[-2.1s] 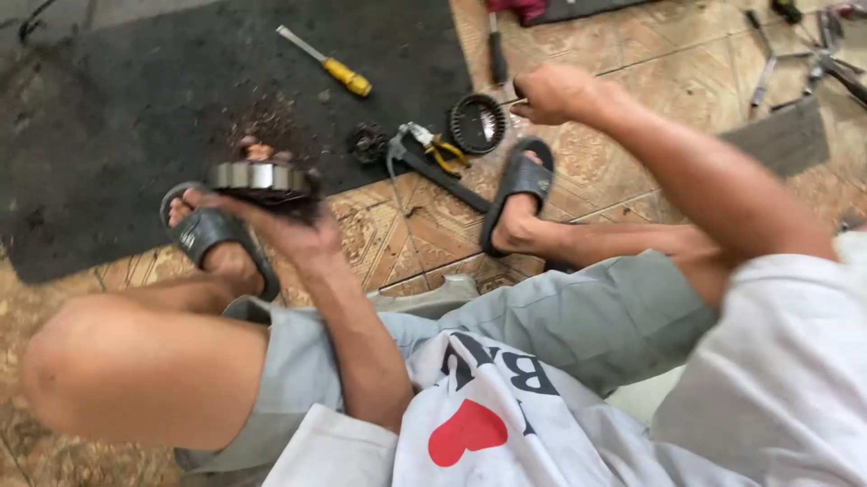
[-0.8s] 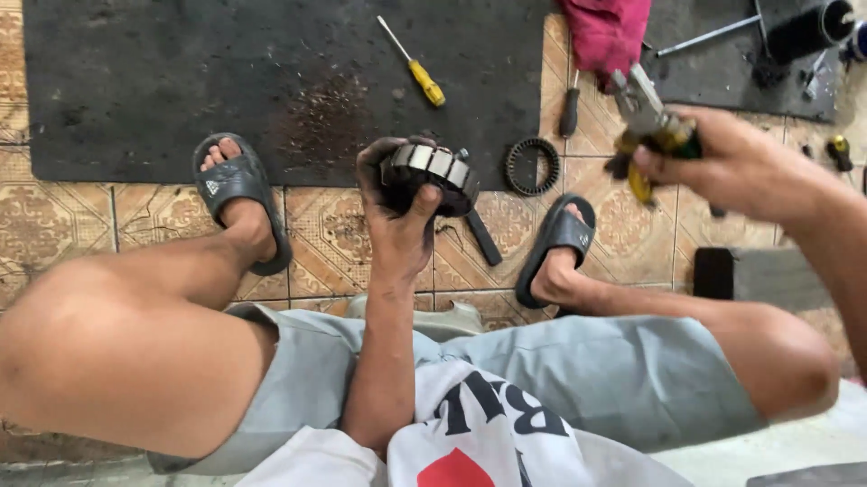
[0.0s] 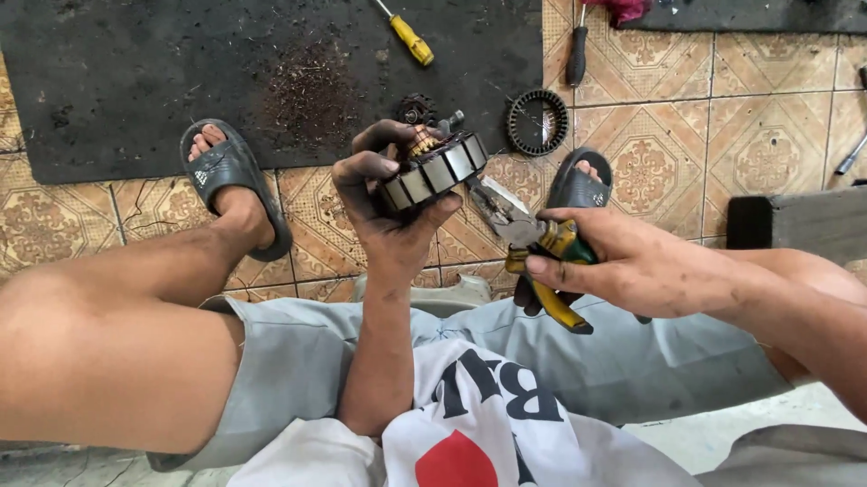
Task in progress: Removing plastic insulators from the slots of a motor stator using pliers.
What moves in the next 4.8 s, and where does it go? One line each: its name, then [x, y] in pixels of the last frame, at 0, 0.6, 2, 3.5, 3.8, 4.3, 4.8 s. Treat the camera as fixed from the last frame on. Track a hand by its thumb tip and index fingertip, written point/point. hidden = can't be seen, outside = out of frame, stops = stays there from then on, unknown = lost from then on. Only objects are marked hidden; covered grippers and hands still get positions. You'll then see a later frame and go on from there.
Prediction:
motor stator with copper windings: [431, 173] [445, 187] [452, 193] [417, 159] [435, 178] [446, 203] [447, 199]
pliers with yellow and green handles: [539, 239] [563, 247] [599, 217] [553, 260] [557, 243] [583, 241] [584, 240]
left hand: [450, 203]/[388, 171] [464, 217]/[412, 193] [480, 234]/[466, 236] [400, 189]/[363, 149] [426, 213]/[394, 171] [457, 253]/[420, 205] [463, 240]/[421, 195]
right hand: [528, 264]/[521, 267] [550, 269]/[559, 281] [589, 246]/[591, 234] [546, 287]/[558, 281] [553, 268]/[536, 250] [563, 267]/[567, 280] [554, 269]/[569, 261]

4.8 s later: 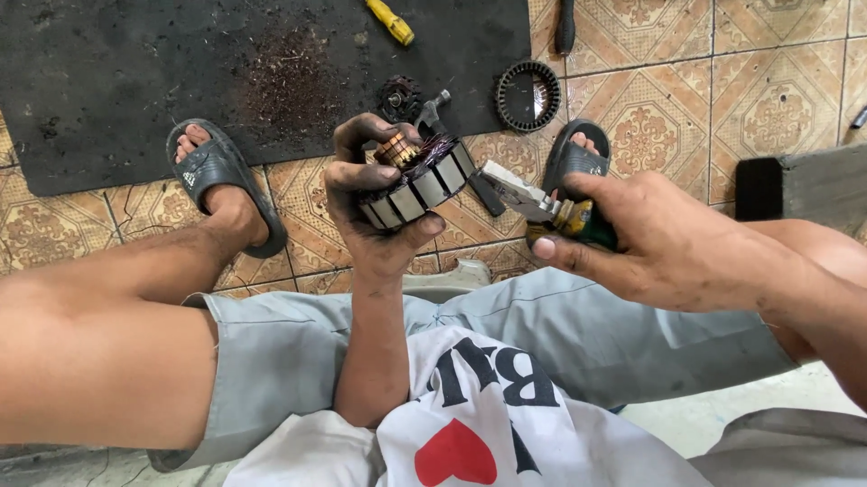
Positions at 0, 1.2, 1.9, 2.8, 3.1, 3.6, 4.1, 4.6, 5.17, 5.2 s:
motor stator with copper windings: [413, 183] [438, 189] [432, 188] [441, 200] [407, 190] [398, 178] [427, 194] [448, 203] [444, 193] [444, 192]
pliers with yellow and green handles: [558, 216] [580, 189] [581, 173] [595, 242] [606, 206] [580, 238] [561, 243] [576, 249] [558, 237] [558, 237]
left hand: [432, 225]/[385, 180] [414, 188]/[408, 150] [423, 193]/[395, 170] [399, 191]/[428, 157] [348, 186]/[398, 153] [361, 200]/[316, 167] [452, 233]/[392, 188] [476, 244]/[428, 203] [469, 230]/[410, 196] [468, 228]/[408, 196]
right hand: [536, 249]/[554, 239] [530, 224]/[633, 205] [519, 226]/[625, 189] [560, 269]/[597, 252] [573, 232]/[626, 227] [561, 274]/[593, 256] [546, 268]/[560, 257] [553, 268]/[587, 271] [534, 262]/[567, 248] [532, 261]/[571, 249]

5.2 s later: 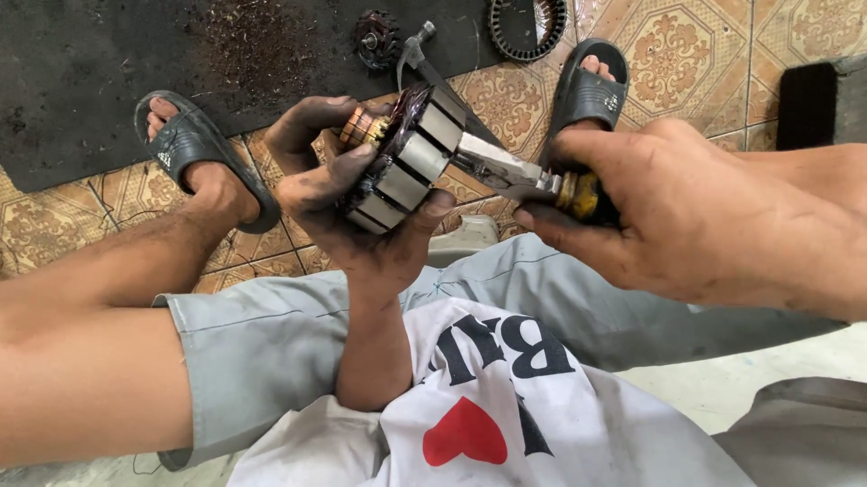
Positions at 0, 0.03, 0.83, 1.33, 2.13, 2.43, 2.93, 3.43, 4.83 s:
motor stator with copper windings: [402, 157] [403, 155] [377, 168] [406, 178] [382, 139] [369, 146] [356, 166] [361, 173] [366, 154]
pliers with yellow and green handles: [564, 189] [563, 189] [557, 226] [574, 205] [526, 187] [517, 192] [525, 226] [529, 229] [554, 227]
left hand: [441, 200]/[357, 166] [439, 197]/[355, 165] [377, 230]/[321, 157] [446, 228]/[379, 177] [401, 177]/[346, 126] [380, 186]/[322, 140] [313, 222]/[271, 151] [319, 229]/[270, 158] [417, 202]/[333, 163]
right hand: [535, 222]/[574, 201] [533, 221]/[579, 203] [530, 273]/[576, 222] [544, 248]/[596, 203] [484, 206]/[516, 230] [478, 215]/[500, 231] [489, 265]/[522, 252] [499, 271]/[542, 243] [563, 270]/[537, 207]

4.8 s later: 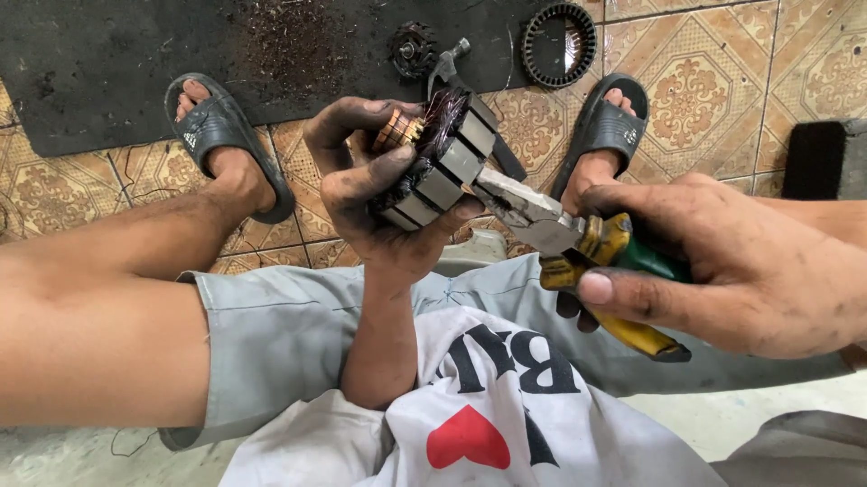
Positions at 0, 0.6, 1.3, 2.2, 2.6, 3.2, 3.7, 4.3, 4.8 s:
motor stator with copper windings: [431, 158] [438, 152] [394, 41] [417, 51] [440, 73] [459, 77] [456, 86] [461, 94] [453, 94]
pliers with yellow and green handles: [585, 248] [584, 226] [655, 139] [534, 131] [505, 171] [517, 172] [524, 179] [531, 178] [531, 157]
left hand: [469, 209]/[402, 162] [475, 200]/[417, 160] [436, 62]/[339, 15] [389, 62]/[375, 35] [419, 59]/[419, 66] [429, 69]/[431, 83] [430, 84]/[434, 90] [441, 97]/[443, 92] [435, 95]/[437, 90]
right hand: [593, 289]/[568, 228] [546, 266]/[551, 217] [618, 205]/[629, 157] [510, 187]/[514, 160] [500, 203]/[518, 184] [507, 194]/[524, 187] [505, 203]/[523, 187] [509, 194]/[523, 157] [512, 192]/[526, 145]

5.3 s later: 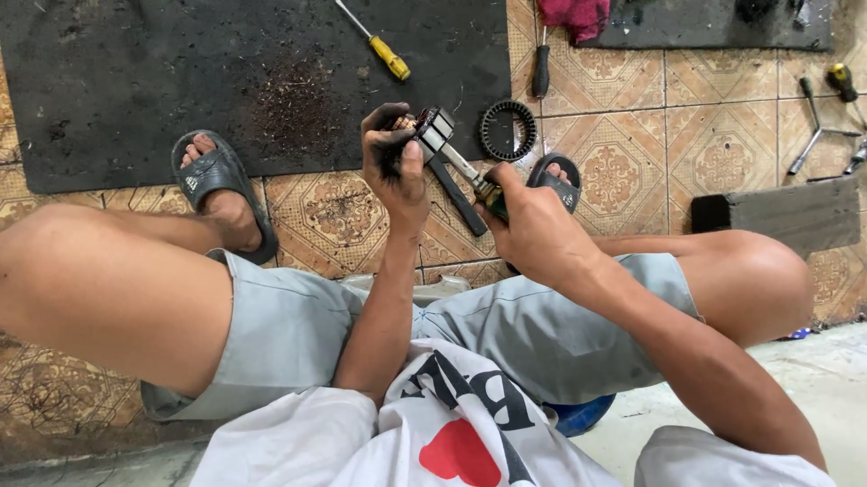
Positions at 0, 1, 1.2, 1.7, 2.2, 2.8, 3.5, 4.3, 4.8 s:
pliers with yellow and green handles: [485, 189] [492, 191] [491, 191] [496, 198] [498, 220] [519, 210] [504, 226] [512, 226] [512, 213]
left hand: [413, 146]/[413, 140] [417, 136]/[421, 134] [412, 130]/[413, 137] [415, 139]/[416, 131] [406, 141]/[408, 137] [426, 128]/[427, 135] [420, 158]/[415, 152] [428, 162]/[419, 157] [428, 155]/[418, 153]
right hand: [473, 221]/[484, 189] [496, 219]/[505, 196] [489, 213]/[504, 195] [497, 220]/[501, 189] [487, 240]/[487, 214] [514, 237]/[520, 207] [506, 242]/[490, 207] [505, 237]/[498, 219] [499, 236]/[509, 207]

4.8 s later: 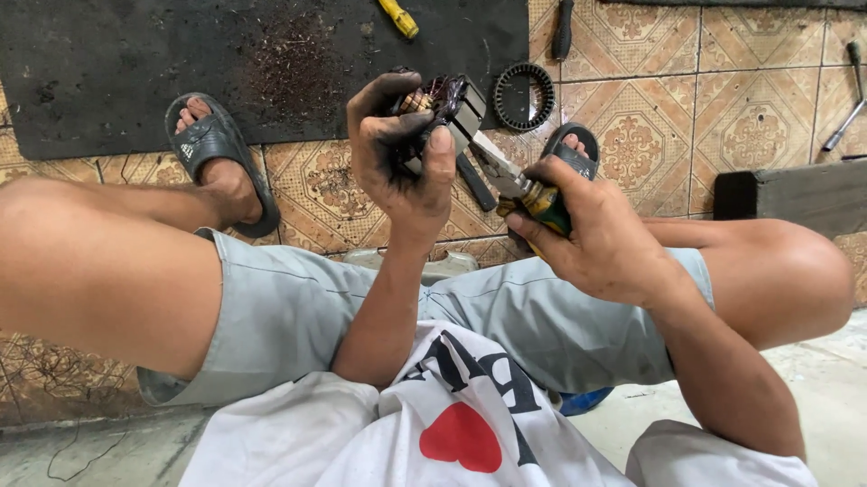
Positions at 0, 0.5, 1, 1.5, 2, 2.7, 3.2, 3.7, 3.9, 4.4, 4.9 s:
motor stator with copper windings: [442, 120] [429, 127] [456, 114] [441, 122] [421, 128] [419, 142] [372, 175] [370, 199] [368, 202] [378, 199] [364, 182]
pliers with yellow and green handles: [528, 193] [524, 212] [491, 277] [522, 223] [522, 228] [519, 243] [516, 267] [517, 266] [517, 265] [516, 258] [504, 262]
left hand: [437, 129]/[426, 126] [428, 153]/[409, 133] [420, 94]/[423, 82] [391, 107]/[390, 104] [350, 95]/[392, 85] [350, 108]/[395, 113] [328, 103]/[373, 126] [312, 128]/[372, 150] [310, 140]/[372, 156] [342, 158]/[389, 154] [289, 192]/[345, 123]
right hand: [513, 219]/[525, 187] [511, 234]/[523, 201] [473, 306]/[468, 266] [510, 244]/[510, 217] [509, 259]/[513, 205] [507, 271]/[506, 217] [505, 293]/[498, 245] [507, 295]/[503, 248] [504, 293]/[505, 248] [511, 286]/[505, 227] [548, 292]/[512, 249]

